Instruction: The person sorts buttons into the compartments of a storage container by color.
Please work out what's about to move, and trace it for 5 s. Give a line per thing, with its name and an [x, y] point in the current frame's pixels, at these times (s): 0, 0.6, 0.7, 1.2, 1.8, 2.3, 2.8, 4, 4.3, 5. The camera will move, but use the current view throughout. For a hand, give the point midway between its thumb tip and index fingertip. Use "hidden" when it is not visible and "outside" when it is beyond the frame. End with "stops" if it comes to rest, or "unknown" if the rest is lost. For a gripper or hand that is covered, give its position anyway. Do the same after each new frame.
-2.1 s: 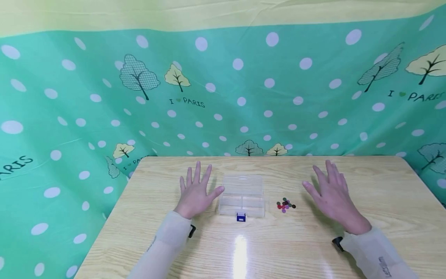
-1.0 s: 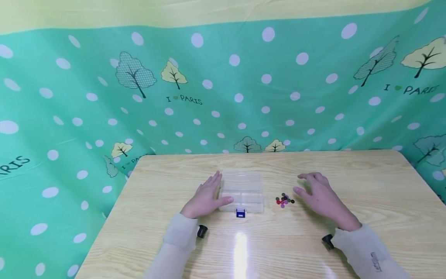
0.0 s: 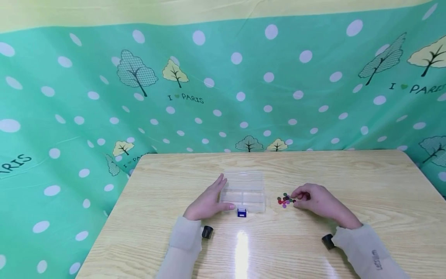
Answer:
right hand: [291, 203] [292, 203] [292, 203] [293, 204] [294, 204] [293, 200] [290, 197] [274, 191] [269, 190] [259, 192]

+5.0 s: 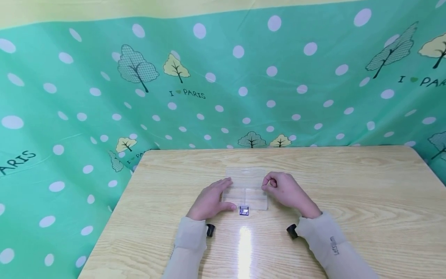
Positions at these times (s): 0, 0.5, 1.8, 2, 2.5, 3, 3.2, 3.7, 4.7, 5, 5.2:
right hand: [262, 189] [260, 192] [268, 186] [271, 185] [278, 184] [285, 186] [286, 187] [288, 191] [288, 195] stops

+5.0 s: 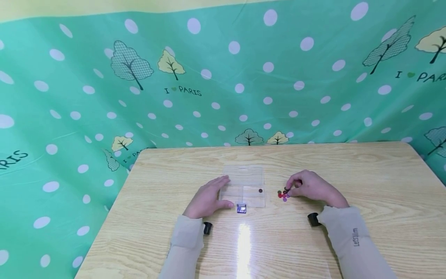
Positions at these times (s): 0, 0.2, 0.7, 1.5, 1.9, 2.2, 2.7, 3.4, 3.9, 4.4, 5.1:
dark brown round button: [288, 191] [288, 191] [287, 190] [284, 187] [282, 186] [281, 185] [278, 183] [271, 183] [268, 183] [262, 184] [256, 184]
right hand: [286, 194] [287, 195] [287, 193] [284, 190] [282, 187] [281, 185] [277, 185] [271, 184] [267, 185] [261, 186] [255, 186]

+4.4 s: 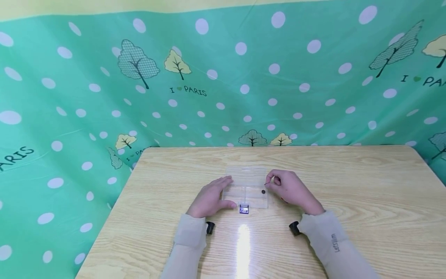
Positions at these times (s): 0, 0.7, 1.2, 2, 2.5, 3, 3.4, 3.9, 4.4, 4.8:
dark brown round button: [266, 184] [260, 185] [257, 185] [254, 186] [254, 190] stops
right hand: [265, 186] [259, 187] [256, 187] [253, 188] [255, 187] [262, 184] [271, 182] [281, 184] [285, 187] [287, 188]

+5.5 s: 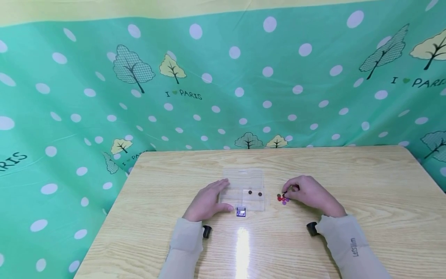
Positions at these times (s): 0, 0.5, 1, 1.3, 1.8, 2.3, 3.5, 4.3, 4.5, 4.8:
dark brown round button: [284, 195] [284, 195] [283, 196] [284, 196] [283, 195] [282, 195] [270, 189] [260, 190] [258, 190] [256, 191]
right hand: [283, 195] [283, 196] [283, 196] [283, 196] [282, 196] [282, 195] [270, 189] [260, 191] [258, 191] [255, 192]

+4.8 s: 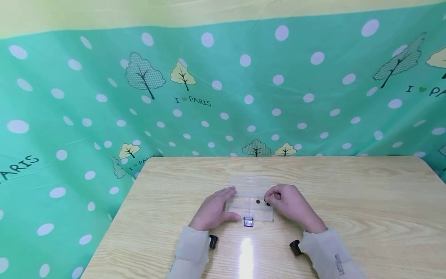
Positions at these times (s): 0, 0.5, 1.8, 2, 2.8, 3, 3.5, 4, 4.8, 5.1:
right hand: [264, 201] [260, 202] [258, 200] [261, 199] [279, 198] [283, 198] [290, 197] [294, 197] [294, 201] [294, 201]

